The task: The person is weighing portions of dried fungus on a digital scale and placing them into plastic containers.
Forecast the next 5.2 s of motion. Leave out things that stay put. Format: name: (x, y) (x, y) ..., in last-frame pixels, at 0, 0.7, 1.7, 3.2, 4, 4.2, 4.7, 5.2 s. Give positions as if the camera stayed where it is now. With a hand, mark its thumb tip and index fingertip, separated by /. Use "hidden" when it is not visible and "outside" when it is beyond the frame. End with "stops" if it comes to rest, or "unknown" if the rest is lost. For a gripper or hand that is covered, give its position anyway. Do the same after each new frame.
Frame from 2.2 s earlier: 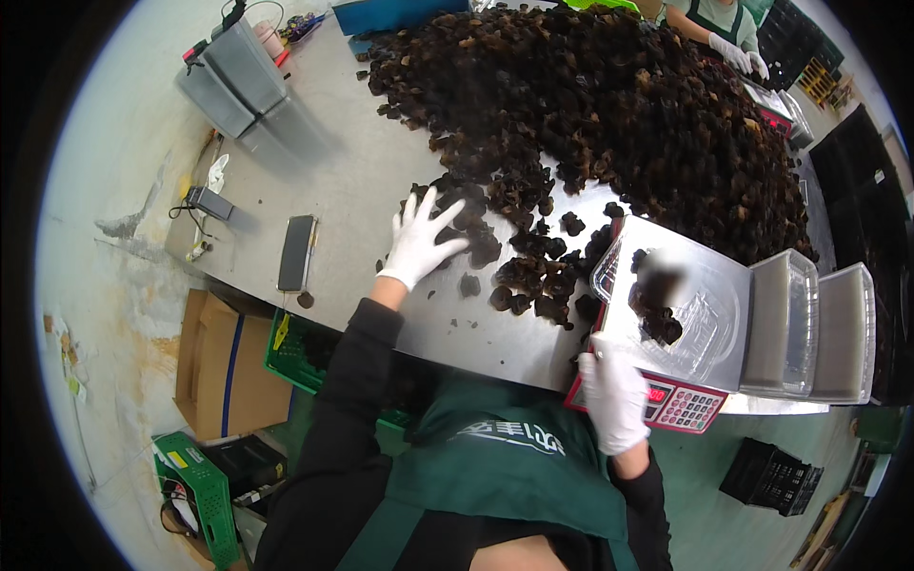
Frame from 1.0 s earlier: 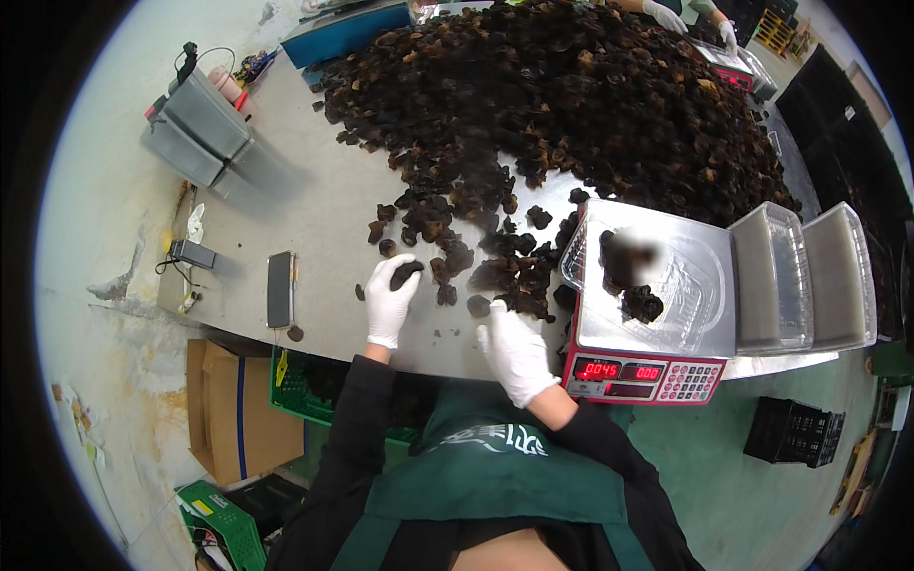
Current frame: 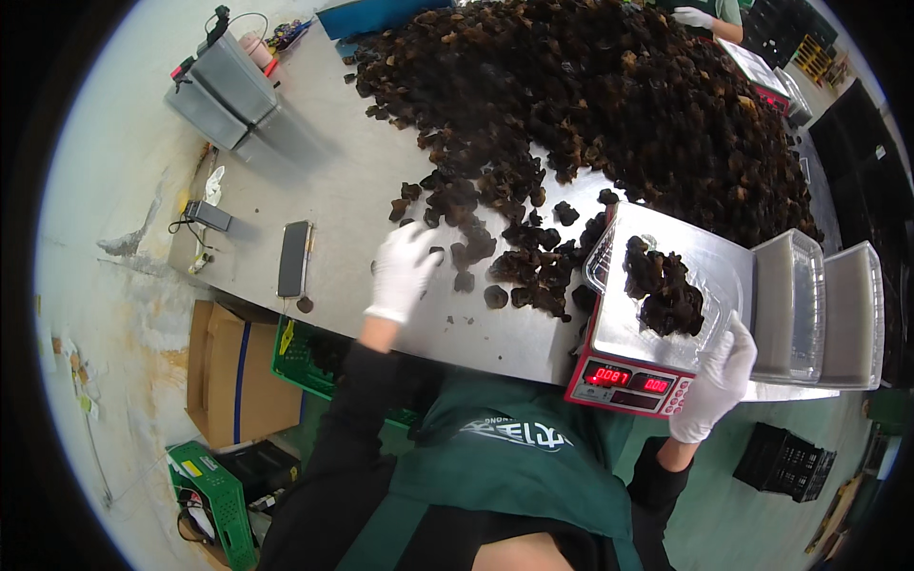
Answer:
handful of dried black fungus: hidden (456, 197) (642, 272) (698, 315) (694, 301) (694, 301) (694, 301) hidden
handful of dried black fungus: hidden hidden hidden hidden (469, 227) (427, 219) (469, 234) (515, 220)
left hand: (436, 255)/(436, 234) (452, 210)/(475, 196) (624, 285)/(654, 261) (707, 325)/(726, 312) (477, 241)/(474, 233) (431, 214)/(434, 203) (474, 250)/(481, 239) (521, 230)/(523, 209)
right hand: (717, 333)/(731, 316) (503, 313)/(504, 300) (693, 330)/(715, 311) (721, 337)/(732, 322) (700, 338)/(707, 320) (682, 343)/(690, 323) (649, 349)/(658, 331) (627, 363)/(641, 339)

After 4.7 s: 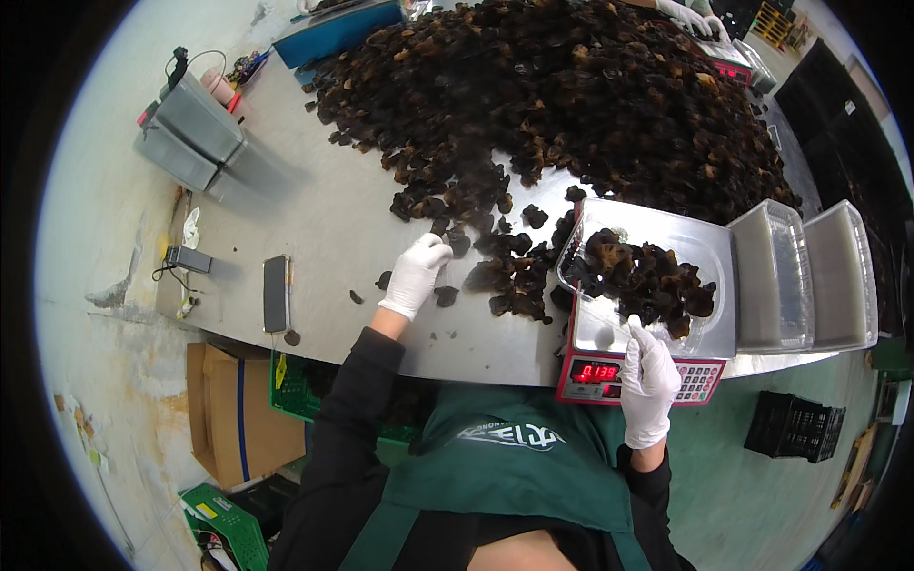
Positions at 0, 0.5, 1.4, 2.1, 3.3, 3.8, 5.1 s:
handful of dried black fungus: (440, 250) (481, 230) (613, 242) (597, 235) stops
large brown fungus piece: hidden hidden hidden hidden (476, 277) (598, 334) (686, 315)
left hand: (447, 265)/(452, 253) (488, 240)/(488, 219) (615, 223)/(620, 215) (559, 205)/(570, 190) (457, 278)/(463, 263) (518, 328)/(525, 308) (496, 305)/(501, 294)
right hand: (630, 341)/(637, 321) (610, 358)/(621, 332) (644, 362)/(652, 343) (704, 367)/(709, 354) (627, 366)/(632, 349) (603, 346)/(609, 340) (687, 362)/(678, 369)

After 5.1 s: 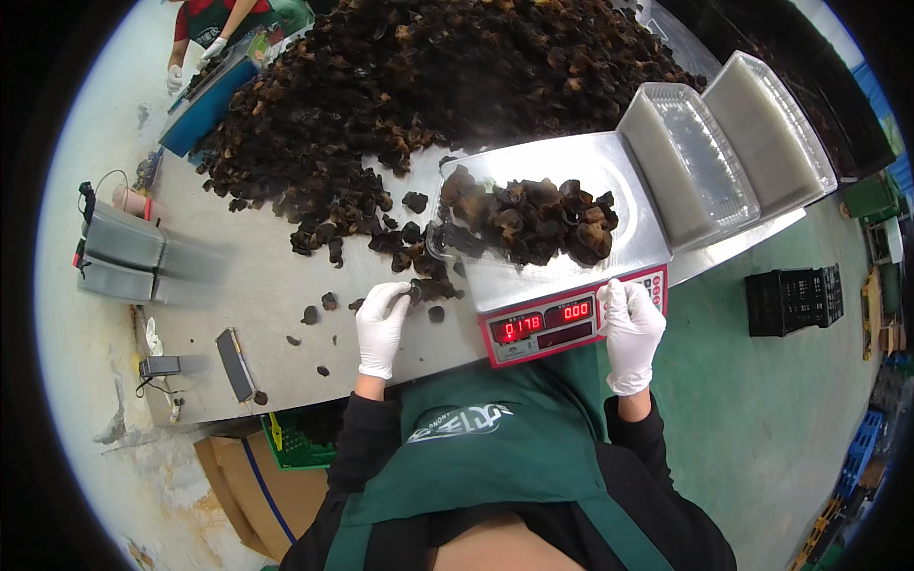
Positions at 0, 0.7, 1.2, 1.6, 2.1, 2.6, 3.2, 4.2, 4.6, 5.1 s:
clear plastic tray: (526, 220) (526, 229) (416, 294) (272, 287) (217, 250) (200, 230) stops
clear plastic tray: hidden hidden hidden hidden hidden (669, 139) (698, 149) (710, 116) (562, 193) (567, 203)
left hand: (408, 299)/(408, 287) (505, 189)/(502, 187) (388, 287)/(388, 292) (261, 312)/(262, 316) (213, 279)/(221, 276) (260, 224)/(250, 215) (363, 249)/(361, 231) (316, 350)/(324, 328) (308, 373)/(305, 360) (378, 282)/(378, 276)
right hand: (610, 284)/(605, 294) (552, 281)/(533, 295) (485, 298)/(472, 319) (460, 302)/(443, 323) (463, 299)/(449, 323) (599, 213)/(597, 207) (695, 174)/(705, 190) (701, 182)/(705, 191) (607, 254)/(612, 240) (592, 288)/(594, 284)

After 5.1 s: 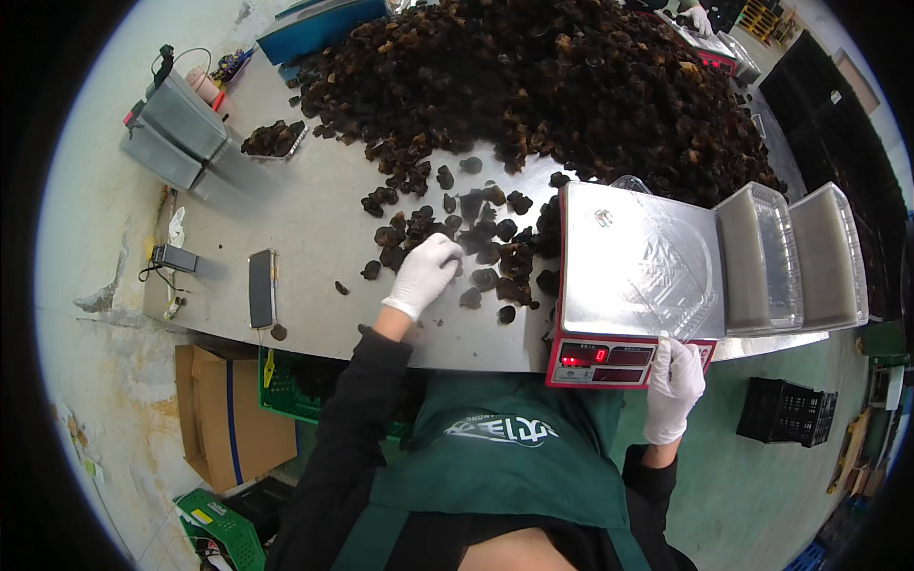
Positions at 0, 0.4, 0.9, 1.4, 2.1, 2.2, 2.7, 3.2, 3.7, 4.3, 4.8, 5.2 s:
clear plastic tray: (661, 260) (657, 257) (657, 257) (657, 257) (657, 257) (657, 257) (654, 258) (658, 257) (625, 268) (620, 253) stops
handful of dried black fungus: hidden hidden hidden hidden (386, 242) (388, 239) (446, 267) (445, 257) (646, 245) (630, 262) stops
handful of dried black fungus: hidden hidden hidden hidden hidden hidden hidden hidden (396, 262) (397, 265) (465, 243) (447, 241)
left hand: (456, 264)/(459, 258) (345, 332)/(343, 317) (515, 304)/(528, 276) (453, 272)/(455, 240) (392, 242)/(391, 239) (395, 239)/(393, 236) (475, 300)/(475, 263) (454, 261)/(457, 243) (633, 263)/(647, 252) (401, 282)/(397, 250) (477, 268)/(482, 237) (459, 250)/(465, 244)
right hand: (665, 341)/(667, 339) (643, 337)/(646, 334) (578, 353)/(583, 340) (564, 352)/(568, 344) (560, 353)/(563, 346) (565, 353)/(568, 348) (694, 333)/(693, 329) (688, 319)/(705, 320) (678, 307)/(687, 299) (702, 310)/(705, 301) (512, 316)/(522, 290) (515, 319)/(523, 314)

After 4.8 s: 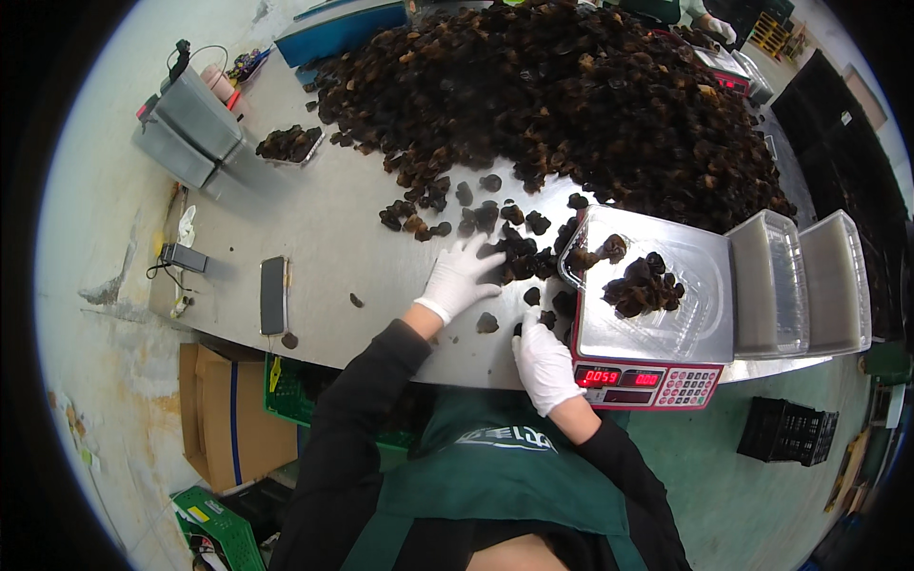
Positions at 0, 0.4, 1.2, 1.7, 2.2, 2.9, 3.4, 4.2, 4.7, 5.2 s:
handful of dried black fungus: (481, 261) (464, 258) (595, 269) (595, 269) (595, 269) (595, 269) (595, 269) (595, 269) hidden hidden
handful of dried black fungus: hidden hidden hidden hidden (424, 230) (421, 294) (436, 260) (467, 244) (657, 293) (662, 310)
left hand: (492, 286)/(498, 255) (476, 268)/(481, 263) (493, 213)/(495, 179) (438, 190)/(444, 166) (424, 245)/(430, 230) (421, 301)/(413, 295) (446, 272)/(442, 249) (465, 248)/(470, 235) (647, 294)/(661, 284) (548, 271)/(557, 251)
right hand: (526, 335)/(537, 309) (529, 339)/(537, 335) (688, 321)/(700, 305) (692, 325)/(699, 313) (670, 328)/(674, 312) (656, 343)/(658, 327) (660, 349)/(663, 334) (688, 358)/(694, 346) (676, 335)/(707, 314) (703, 329)/(717, 308)

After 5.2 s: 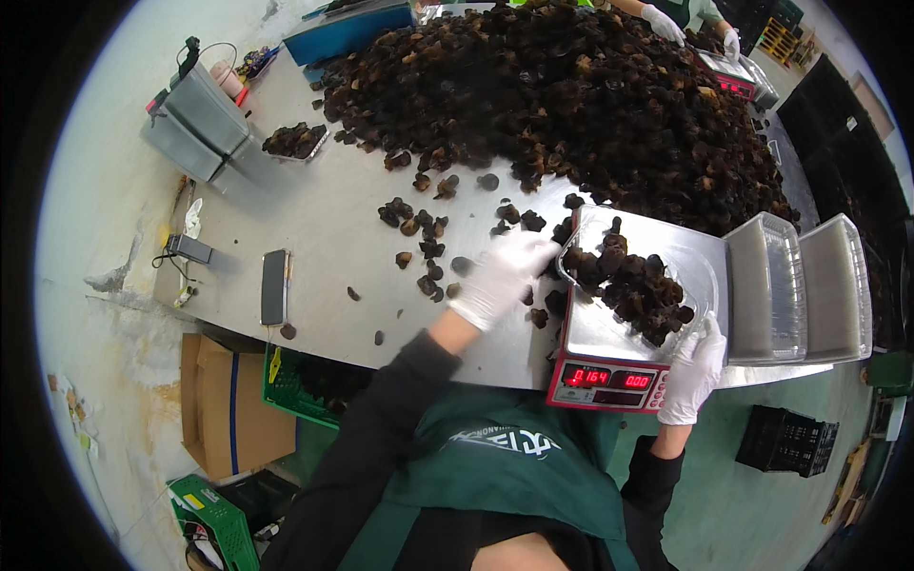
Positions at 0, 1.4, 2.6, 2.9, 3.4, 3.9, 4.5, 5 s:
handful of dried black fungus: hidden hidden (490, 247) (549, 257) (687, 308) (684, 299) stops
left hand: (541, 269)/(550, 250) (575, 262)/(581, 245) (475, 256)/(485, 237) (530, 260)/(546, 238) (686, 291)/(700, 293) (568, 261)/(581, 248) (432, 299)/(436, 285) (455, 303)/(463, 284)
right hand: (697, 332)/(712, 311) (698, 354)/(701, 341) (704, 354)/(707, 342) (702, 355)/(705, 344) (700, 363)/(704, 352) (701, 362)/(708, 352) (703, 366)/(702, 358) (699, 367)/(699, 359)

